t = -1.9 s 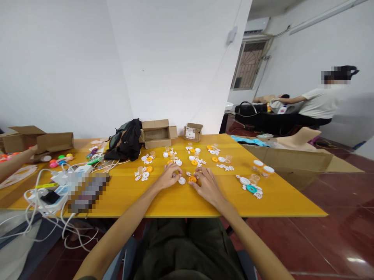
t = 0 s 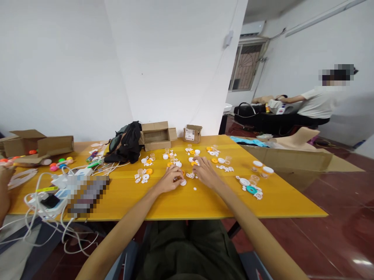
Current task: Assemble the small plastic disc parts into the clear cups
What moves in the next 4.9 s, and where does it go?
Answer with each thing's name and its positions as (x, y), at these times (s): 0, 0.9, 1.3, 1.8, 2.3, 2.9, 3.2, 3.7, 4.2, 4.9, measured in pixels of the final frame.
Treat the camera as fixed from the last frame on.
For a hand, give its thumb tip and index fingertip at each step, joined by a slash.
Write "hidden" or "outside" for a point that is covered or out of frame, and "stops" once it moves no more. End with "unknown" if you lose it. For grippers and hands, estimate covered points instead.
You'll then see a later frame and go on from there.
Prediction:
orange plastic cap: (176, 178) (177, 179) (181, 172) (183, 172) (185, 171) (184, 171) (183, 171) (182, 170) stops
left hand: (183, 181)/(184, 184) (184, 181)/(185, 183) (186, 175)/(187, 174) (189, 176)/(187, 178) (190, 177)/(191, 176) (187, 176)/(189, 177) (185, 175)/(189, 177) (185, 171)/(189, 172) (185, 171)/(189, 172) (182, 177)/(184, 176)
right hand: (195, 170)/(191, 173) (197, 177)/(194, 180) (195, 178)/(190, 180) (194, 178)/(190, 180) (195, 177)/(190, 179) (193, 178)/(188, 179) (193, 178)/(188, 179) (195, 181)/(186, 180) (198, 177)/(192, 174) (195, 180)/(188, 179)

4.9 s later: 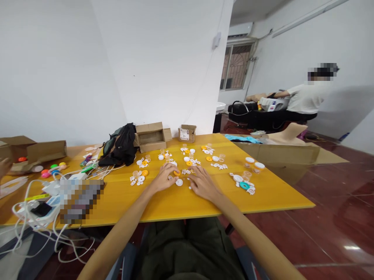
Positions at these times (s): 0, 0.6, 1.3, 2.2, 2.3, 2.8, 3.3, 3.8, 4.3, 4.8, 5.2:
left hand: (178, 178)/(179, 176) (179, 186)/(180, 182) (181, 187)/(183, 183) stops
right hand: (190, 180)/(184, 179) (190, 178)/(186, 181) (190, 178)/(187, 181) (184, 179)/(182, 184) (185, 180)/(182, 185) (185, 181)/(182, 185) (185, 180)/(182, 185) (186, 181)/(182, 185) (191, 186)/(188, 190) stops

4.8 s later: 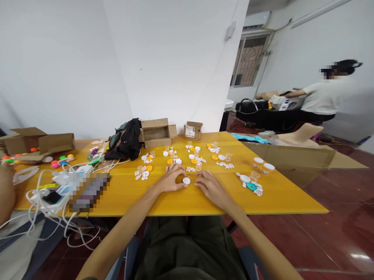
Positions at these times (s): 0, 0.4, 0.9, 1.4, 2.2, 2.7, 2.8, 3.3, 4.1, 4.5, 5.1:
right hand: (196, 182)/(194, 187) (196, 181)/(195, 186) (189, 179)/(187, 183) (188, 179)/(187, 184) (188, 179)/(187, 184) (189, 179)/(186, 185) (190, 180)/(186, 185) (195, 183)/(184, 182) (190, 178)/(182, 179) (190, 175)/(186, 177) (188, 176)/(185, 178)

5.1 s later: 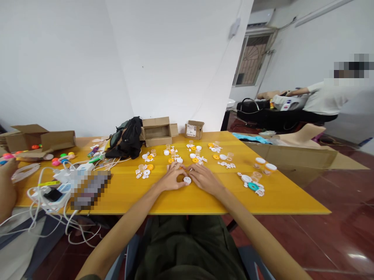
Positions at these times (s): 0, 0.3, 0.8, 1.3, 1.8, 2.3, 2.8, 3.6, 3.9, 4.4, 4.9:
left hand: (188, 185)/(187, 180) (189, 184)/(189, 180) (190, 185)/(190, 179) (190, 184)/(190, 179) (189, 184)/(188, 181) (190, 184)/(187, 181) (190, 184)/(188, 181) (188, 185)/(188, 180) (188, 183)/(188, 178) (181, 172)/(186, 168) (183, 169)/(184, 171)
right hand: (189, 175)/(186, 177) (188, 179)/(185, 181) (190, 180)/(185, 181) (192, 182)/(184, 182) (189, 179)/(185, 181) (187, 177)/(186, 181) (187, 177)/(187, 181) (194, 175)/(193, 178) (193, 175)/(192, 178) (186, 185)/(186, 178) (187, 183)/(187, 180)

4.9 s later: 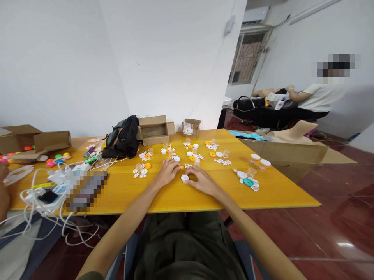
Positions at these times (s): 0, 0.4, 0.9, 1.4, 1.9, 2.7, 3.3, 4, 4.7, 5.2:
orange plastic cap: (179, 167) (182, 167) (185, 172) (186, 176) stops
left hand: (180, 167)/(182, 169) (181, 166)/(181, 169) (186, 172)/(185, 175) (187, 177)/(186, 179) (187, 180)/(186, 181) (186, 179)/(187, 181) (185, 179)/(187, 181) (187, 182)/(186, 180) stops

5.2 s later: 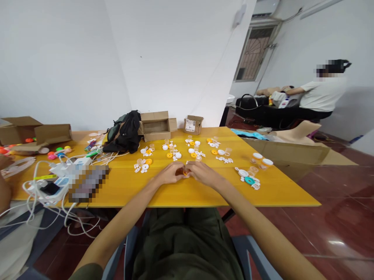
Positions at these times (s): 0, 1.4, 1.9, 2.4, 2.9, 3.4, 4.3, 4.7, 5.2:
orange plastic cap: (186, 173) (188, 169) (188, 166) (188, 165) (188, 164) (187, 163) (188, 166) (188, 168) (191, 167)
white round plastic base: hidden (188, 172) (185, 165) (186, 166) (186, 165) (186, 164) (190, 166) (186, 167) hidden
left hand: (187, 177)/(184, 176) (188, 173)/(189, 167) (190, 170)/(189, 163) (190, 170)/(189, 164) (189, 168)/(190, 163) (189, 168)/(190, 163) (190, 171)/(190, 165) (189, 172)/(190, 166) (182, 173)/(187, 164)
right hand: (189, 172)/(184, 175) (185, 173)/(184, 172) (187, 167)/(187, 165) (187, 167)/(187, 165) (188, 167)/(185, 164) (188, 167)/(183, 164) (186, 163)/(187, 170) (184, 165)/(187, 168) (187, 171)/(185, 170)

